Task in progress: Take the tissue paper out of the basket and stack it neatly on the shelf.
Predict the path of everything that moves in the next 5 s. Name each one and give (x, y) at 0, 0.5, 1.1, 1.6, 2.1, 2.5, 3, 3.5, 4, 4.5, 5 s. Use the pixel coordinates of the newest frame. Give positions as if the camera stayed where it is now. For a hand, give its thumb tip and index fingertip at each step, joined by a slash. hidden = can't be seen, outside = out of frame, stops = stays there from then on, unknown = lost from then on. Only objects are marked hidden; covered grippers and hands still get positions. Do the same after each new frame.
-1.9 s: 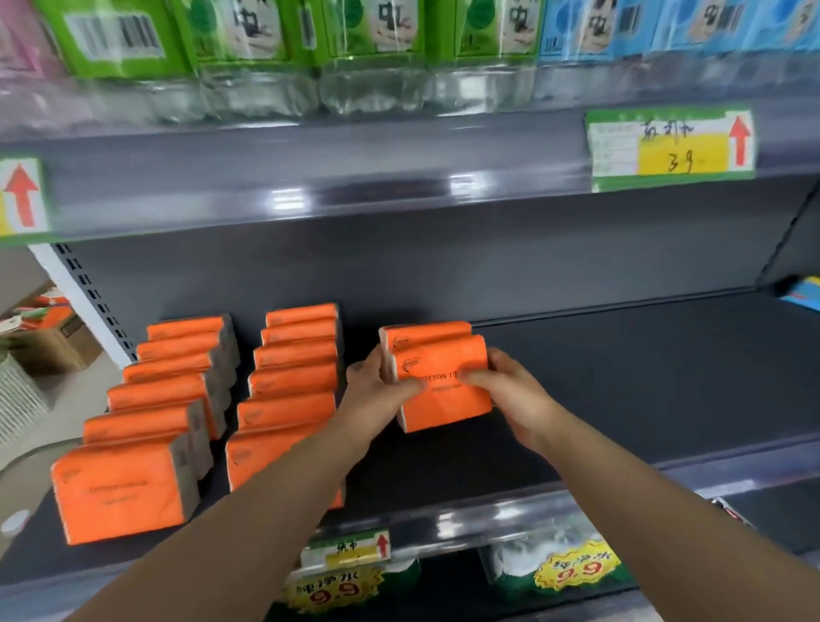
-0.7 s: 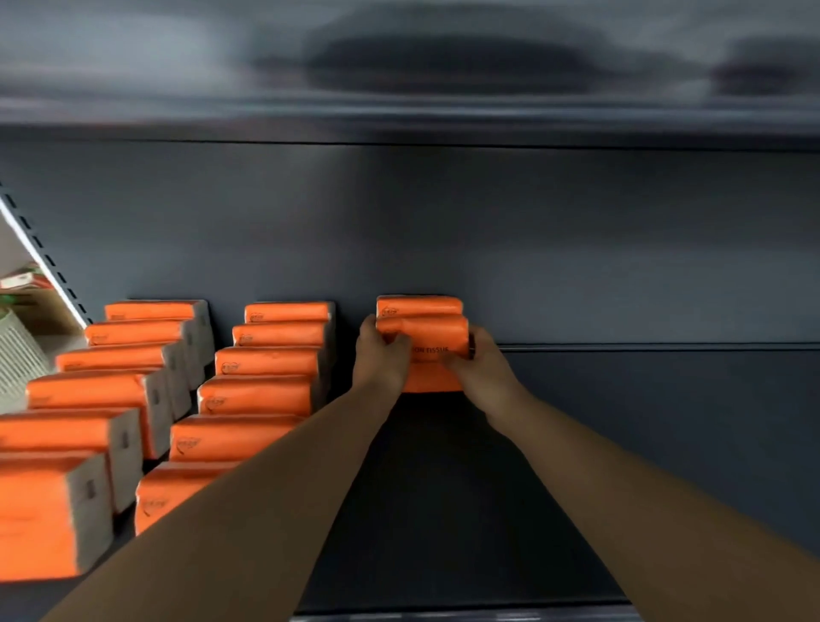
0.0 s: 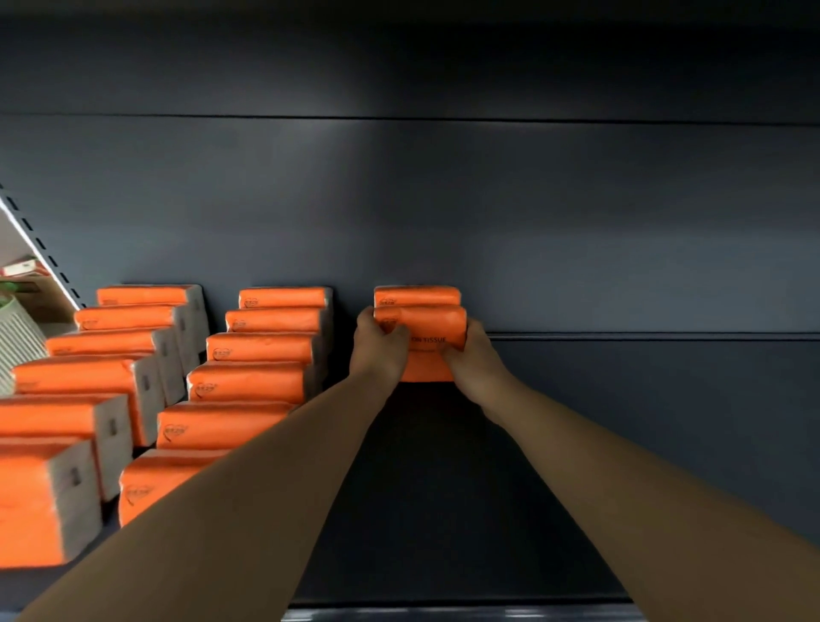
orange tissue pack: (423, 342) (422, 342) (420, 324) stops
left hand: (401, 323)/(395, 309) (392, 323)/(377, 306) (413, 429)/(395, 341) outside/(391, 545) outside outside outside outside outside outside outside
right hand: (442, 340)/(438, 321) (446, 332)/(448, 308) (447, 431)/(473, 345) outside/(480, 534) outside outside outside outside outside outside outside

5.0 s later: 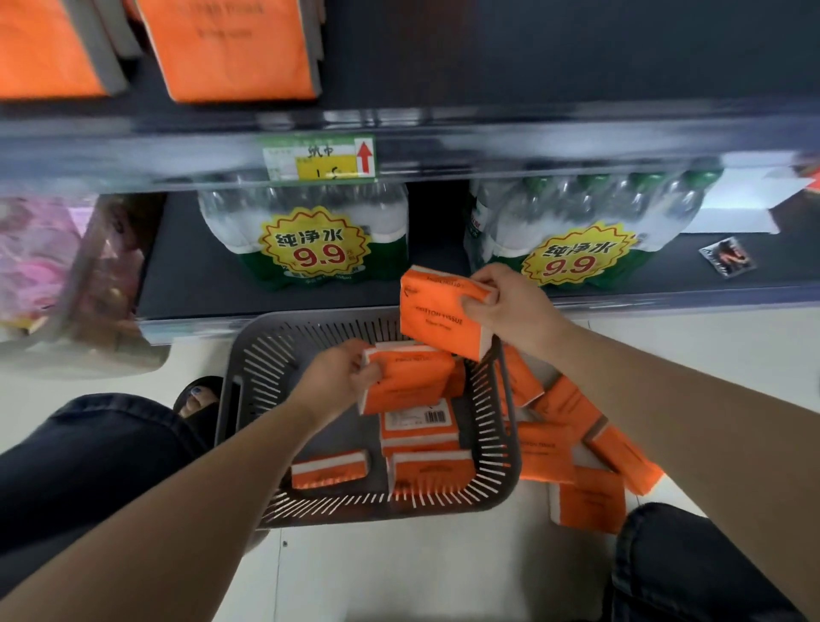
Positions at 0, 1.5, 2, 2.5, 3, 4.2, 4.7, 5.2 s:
orange tissue pack: (405, 378) outside outside outside outside outside stops
orange tissue pack: (446, 313) outside outside outside outside stops
left hand: (385, 360)/(379, 366) outside outside outside outside outside (475, 86)/outside (430, 326)/(402, 213)
right hand: (458, 298)/(466, 283) outside outside outside outside outside (497, 85)/outside (464, 311)/(495, 180)

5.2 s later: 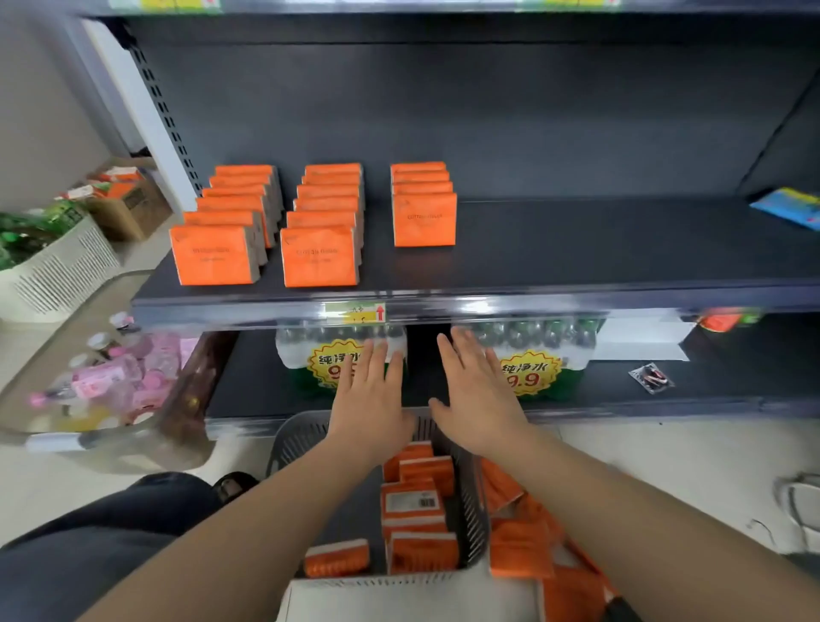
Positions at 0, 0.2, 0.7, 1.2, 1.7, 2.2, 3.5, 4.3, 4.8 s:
orange tissue pack: (411, 501) (411, 501) (411, 501) (411, 501) (416, 501) (405, 492) (390, 351) (392, 253) (413, 205)
orange tissue pack: (423, 551) (423, 551) (423, 551) (423, 551) (419, 552) (419, 531) (434, 380) (433, 280) (435, 241)
left hand: (412, 402)/(398, 341) (408, 445)/(391, 386) (408, 522)/(391, 469) (403, 537)/(396, 487) (404, 538)/(401, 487) (391, 509)/(385, 492) (382, 335)/(387, 342) (425, 257)/(406, 241) (425, 219)/(404, 214)
right hand: (429, 391)/(442, 325) (426, 442)/(436, 375) (444, 511)/(438, 465) (440, 547)/(442, 534) (445, 543)/(444, 544) (435, 515)/(437, 517) (455, 353)/(457, 350) (460, 252)/(463, 249) (457, 218)/(455, 222)

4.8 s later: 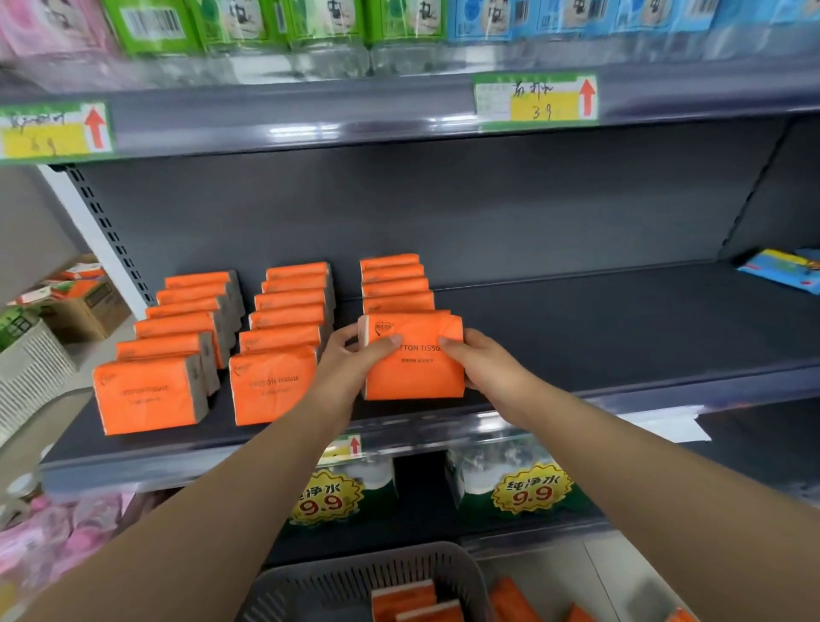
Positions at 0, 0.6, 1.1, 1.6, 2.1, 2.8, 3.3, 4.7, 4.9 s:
orange tissue pack: (384, 321) (401, 320) stops
left hand: (399, 339)/(376, 327) (397, 340)/(383, 320) (398, 344)/(391, 328) (397, 344)/(386, 329) (389, 331)/(375, 308) (388, 431)/(353, 353) (366, 570)/(338, 476) outside outside
right hand: (436, 335)/(435, 334) (430, 341)/(422, 330) (430, 344)/(428, 328) (433, 348)/(426, 328) (433, 329)/(449, 290) (415, 436)/(426, 348) (413, 580)/(415, 469) outside outside

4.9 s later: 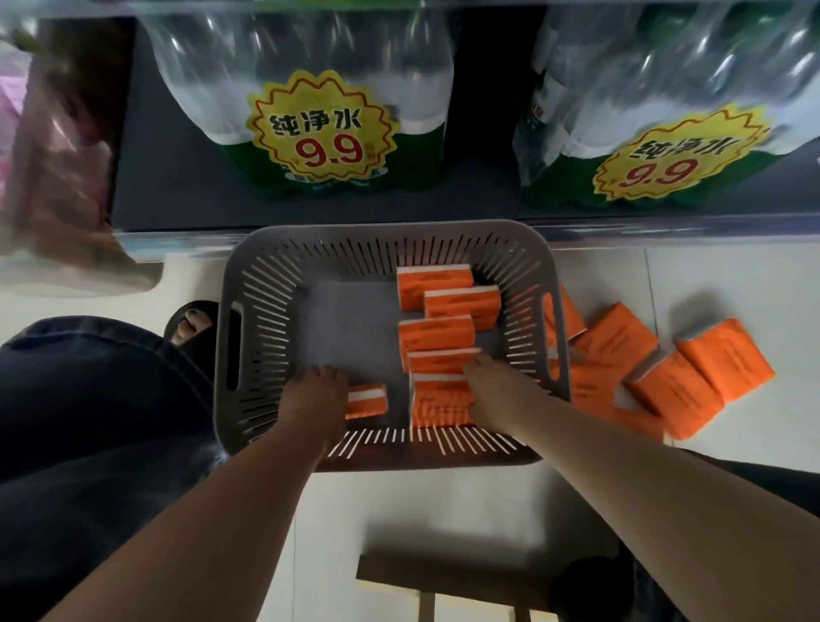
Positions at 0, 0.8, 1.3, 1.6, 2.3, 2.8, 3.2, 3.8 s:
orange tissue pack: (361, 401) (357, 390) (345, 371) (359, 344) (435, 250) (700, 63) hidden hidden
orange tissue pack: (443, 399) (449, 393) (456, 369) (474, 360) (597, 328) outside hidden hidden
left hand: (329, 415)/(338, 378) (343, 392)/(335, 373) (354, 370)/(331, 348) (349, 338)/(345, 312) (489, 168)/(448, 118) unknown
right hand: (463, 401)/(459, 369) (477, 385)/(468, 370) (496, 363)/(488, 352) (522, 351)/(501, 326) (672, 268)/(639, 214) outside unknown

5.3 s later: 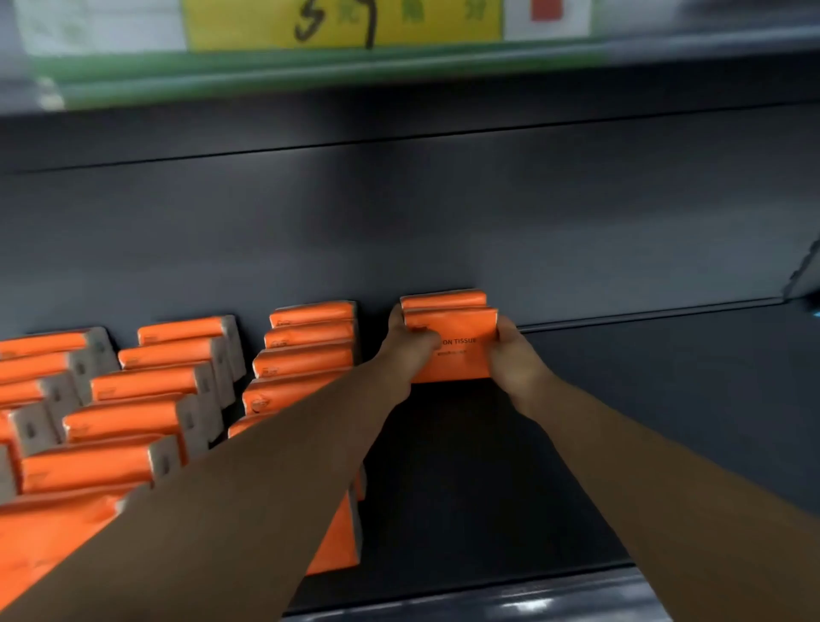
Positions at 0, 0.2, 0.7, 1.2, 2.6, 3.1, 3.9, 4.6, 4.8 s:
orange tissue pack: (452, 345) (450, 343) (446, 346) (444, 347) (439, 369) stops
left hand: (439, 342)/(417, 302) (437, 338)/(413, 306) (430, 331)/(394, 328) (436, 318)/(400, 293) outside outside outside outside outside
right hand: (476, 334)/(465, 315) (475, 337)/(462, 317) (467, 344)/(467, 317) (470, 342)/(491, 281) outside outside outside outside outside

